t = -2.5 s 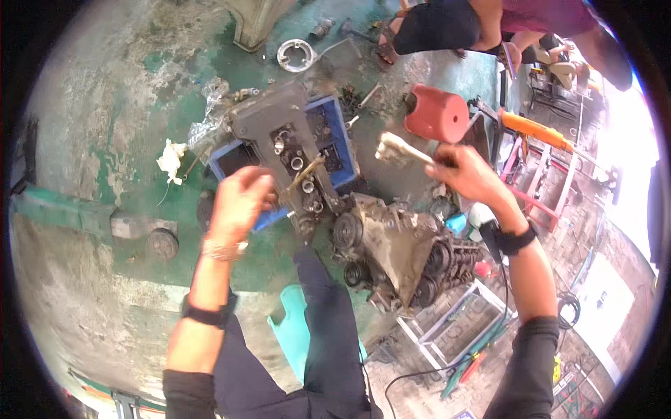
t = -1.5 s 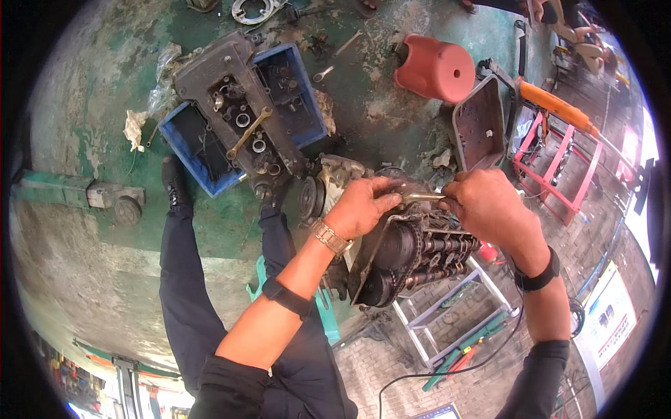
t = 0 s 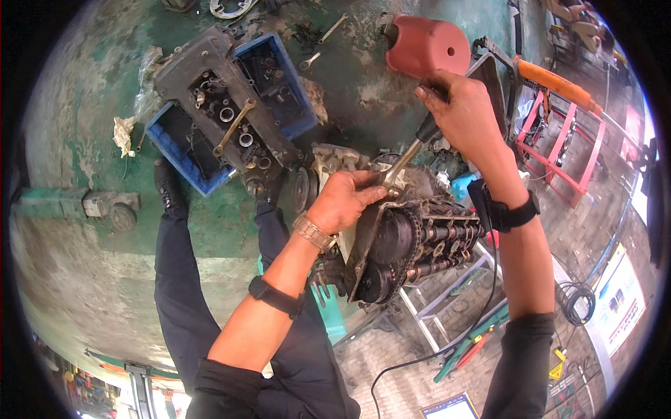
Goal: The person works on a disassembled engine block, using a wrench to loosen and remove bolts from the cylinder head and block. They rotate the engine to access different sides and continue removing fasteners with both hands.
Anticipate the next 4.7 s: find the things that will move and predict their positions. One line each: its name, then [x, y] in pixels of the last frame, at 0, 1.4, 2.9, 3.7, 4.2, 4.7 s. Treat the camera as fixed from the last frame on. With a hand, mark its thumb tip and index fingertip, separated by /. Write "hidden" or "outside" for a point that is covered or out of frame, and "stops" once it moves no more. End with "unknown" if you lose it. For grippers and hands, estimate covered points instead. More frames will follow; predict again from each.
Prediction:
ratchet wrench with black grip: [411, 153] [188, 287] [169, 236] [133, 206] [119, 160] [119, 161]
left hand: [386, 193]/[380, 182] [205, 251]/[207, 271] [171, 210]/[175, 206] [127, 197]/[130, 197] [113, 206]/[115, 205] [105, 192]/[112, 191]
right hand: [425, 91]/[433, 84] [278, 299]/[290, 276] [192, 273]/[214, 273] [163, 238]/[177, 234] [140, 181]/[153, 180] [143, 169]/[151, 164]

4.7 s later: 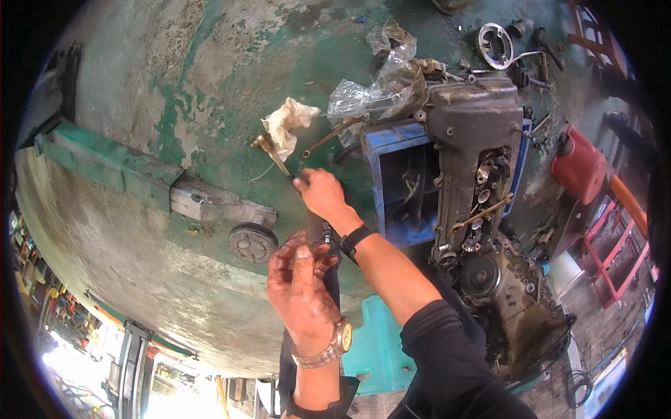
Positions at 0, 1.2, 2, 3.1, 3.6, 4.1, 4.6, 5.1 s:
steel combination wrench: [329, 136] [327, 133] [337, 134] [329, 139] [328, 142] [367, 213] [567, 335] [592, 335]
left hand: [301, 246]/[302, 237] [275, 244]/[277, 233] unknown
right hand: [297, 181]/[306, 175] [320, 141]/[325, 150] [320, 143]/[326, 151] [316, 139]/[325, 147] [317, 140]/[327, 147] [358, 222]/[357, 220] [556, 328]/[554, 316] [596, 342]/[598, 336]

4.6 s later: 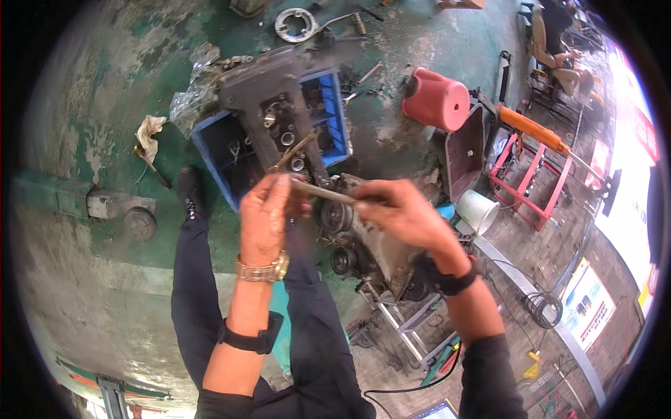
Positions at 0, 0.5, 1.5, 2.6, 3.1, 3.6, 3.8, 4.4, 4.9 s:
steel combination wrench: [327, 194] [457, 225] [446, 214] [439, 203] [438, 202] [440, 204] [439, 204] [449, 209] [447, 206]
left hand: [287, 176]/[300, 181] [424, 216]/[423, 218] [425, 232]/[424, 226] [429, 238]/[423, 223] [431, 237]/[425, 221] [432, 237]/[426, 222] [433, 238]/[426, 223] [435, 237]/[426, 230] [438, 240]/[428, 233]
right hand: [357, 209]/[354, 201] [483, 233]/[481, 227] [467, 204]/[461, 202] [431, 175]/[437, 167] [428, 160]/[434, 158] [449, 156]/[441, 160] [447, 153]/[440, 160] [472, 162]/[463, 166] [458, 157]/[450, 164]

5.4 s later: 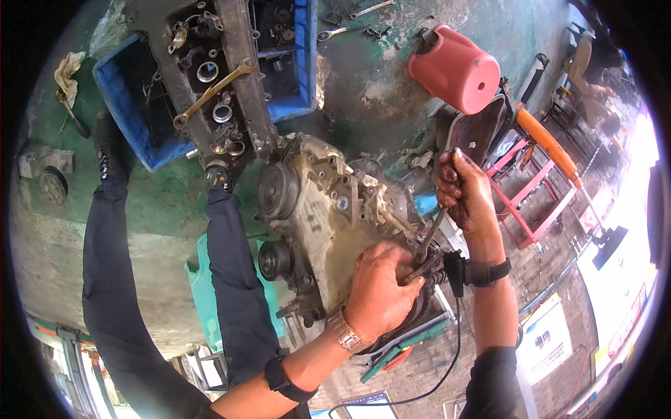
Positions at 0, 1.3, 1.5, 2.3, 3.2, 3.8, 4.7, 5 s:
steel combination wrench: [437, 222] [424, 222] [427, 228] [426, 228] [424, 227] [421, 227] [453, 223] [465, 219]
right hand: [448, 157]/[440, 164] [416, 155]/[420, 160] [425, 160]/[427, 163] [424, 152]/[426, 160] [431, 159]/[426, 167] [418, 156]/[414, 168] [467, 155]/[468, 163] [489, 176]/[484, 173]

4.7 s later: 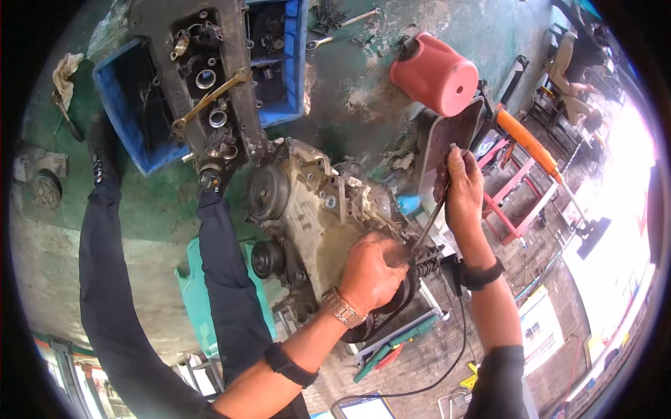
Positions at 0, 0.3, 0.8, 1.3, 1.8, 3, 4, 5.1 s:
steel combination wrench: [434, 216] [445, 212] [440, 213] [416, 207] [407, 212] [389, 199] [455, 321] hidden
left hand: [401, 267]/[399, 248] [400, 266]/[397, 248] [401, 264]/[394, 246] [404, 265]/[393, 250] [404, 266]/[399, 243] [397, 266]/[384, 243] unknown
right hand: [444, 154]/[446, 161] [466, 172]/[461, 170] [461, 157]/[446, 150] [425, 153]/[415, 152] [405, 157]/[397, 159] [377, 149]/[373, 150] [460, 320]/[456, 312] [512, 151]/[505, 152]

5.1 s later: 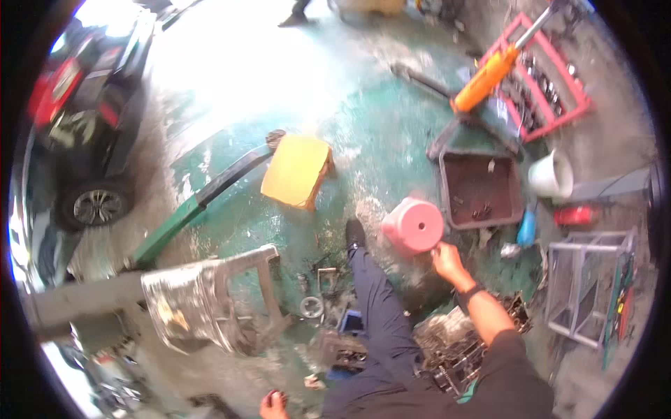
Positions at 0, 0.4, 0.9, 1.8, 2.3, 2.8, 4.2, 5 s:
steel combination wrench: hidden [472, 232] [407, 322] [395, 356] [396, 341] [404, 356] [417, 348] [431, 343]
left hand: [269, 394]/[270, 393] [257, 219]/[258, 223] [433, 58]/[430, 61] [519, 302]/[519, 300] [457, 342]/[468, 357] [471, 336]/[476, 360] [453, 346]/[468, 369] [461, 346]/[468, 368]
right hand: [440, 266]/[442, 265] [483, 236]/[480, 241] [405, 330]/[401, 325] [396, 341]/[398, 340] [407, 332]/[410, 334] [404, 350]/[404, 351] [413, 343]/[413, 342] [425, 338]/[427, 337]

